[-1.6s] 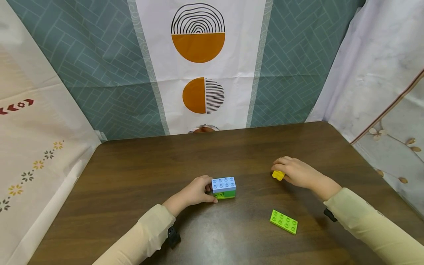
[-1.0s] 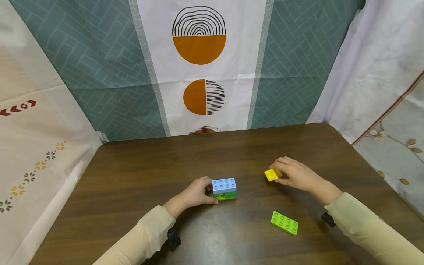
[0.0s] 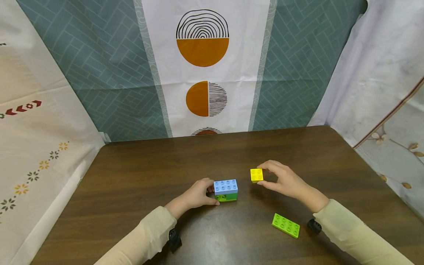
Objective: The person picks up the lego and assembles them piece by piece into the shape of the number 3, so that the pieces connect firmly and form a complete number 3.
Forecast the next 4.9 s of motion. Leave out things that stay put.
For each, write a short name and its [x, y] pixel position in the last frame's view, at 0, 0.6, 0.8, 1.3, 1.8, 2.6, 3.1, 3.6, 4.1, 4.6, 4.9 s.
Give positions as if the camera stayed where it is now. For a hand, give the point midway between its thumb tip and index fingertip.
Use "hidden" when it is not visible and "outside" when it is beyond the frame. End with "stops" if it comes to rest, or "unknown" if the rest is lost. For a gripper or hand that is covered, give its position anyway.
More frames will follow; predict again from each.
yellow square brick: [256, 175] [247, 175] [244, 175] [237, 176] [234, 178] stops
lime green flat plate: [286, 225] [282, 225] [280, 224] [275, 224] [272, 222] stops
right hand: [257, 178] [246, 176] [244, 175] [237, 176] [233, 178] [232, 181] [232, 181] [233, 180] [233, 180] [231, 181] [233, 176]

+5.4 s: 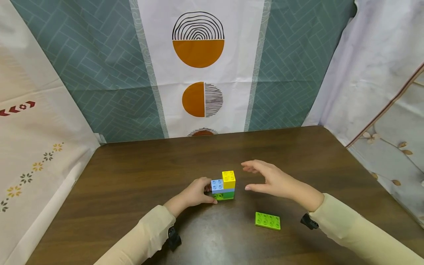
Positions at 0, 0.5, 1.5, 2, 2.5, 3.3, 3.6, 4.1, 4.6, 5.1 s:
lime green flat plate: [268, 221] [268, 221] [268, 221] [268, 220] [268, 220] [268, 217] [267, 215] [262, 207] [259, 197] [250, 186]
right hand: [242, 177] [253, 189] [266, 217] [268, 222] [269, 224] [270, 219] [268, 218] [264, 210] [259, 198] [251, 187]

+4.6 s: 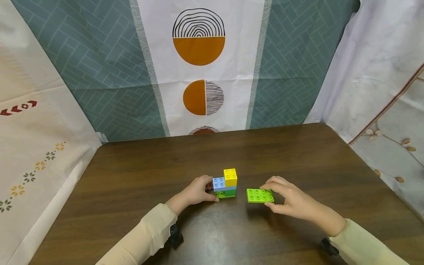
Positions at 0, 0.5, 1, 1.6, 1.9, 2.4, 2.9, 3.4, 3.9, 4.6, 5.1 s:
lime green flat plate: [260, 195] [251, 184] [244, 176] [232, 171] [227, 171] stops
right hand: [260, 196] [252, 185] [245, 179] [235, 173] [230, 173] stops

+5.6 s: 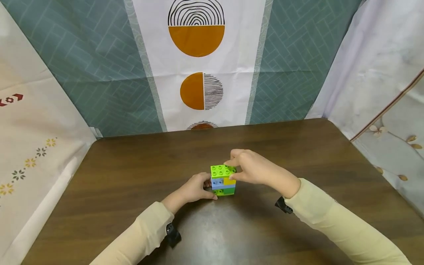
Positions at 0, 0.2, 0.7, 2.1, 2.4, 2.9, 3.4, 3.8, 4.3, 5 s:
left hand: [216, 192] [216, 193] [215, 193] [215, 192] [215, 192] [216, 193] [210, 191] [206, 186] [210, 183] [212, 182]
right hand: [226, 173] [226, 172] [226, 171] [225, 172] [225, 174] [225, 175] [227, 168] [232, 168] [233, 176] [230, 180]

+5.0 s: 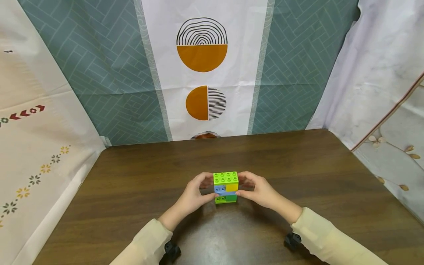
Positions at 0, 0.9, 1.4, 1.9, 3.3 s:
yellow square brick: [232, 188] [230, 181] [229, 178] [229, 176] [227, 173]
lime green flat plate: [225, 177] [225, 171] [224, 168] [223, 166] [221, 165]
left hand: [215, 188] [215, 181] [213, 179] [213, 177] [211, 176]
right hand: [233, 186] [232, 181] [231, 178] [231, 177] [228, 175]

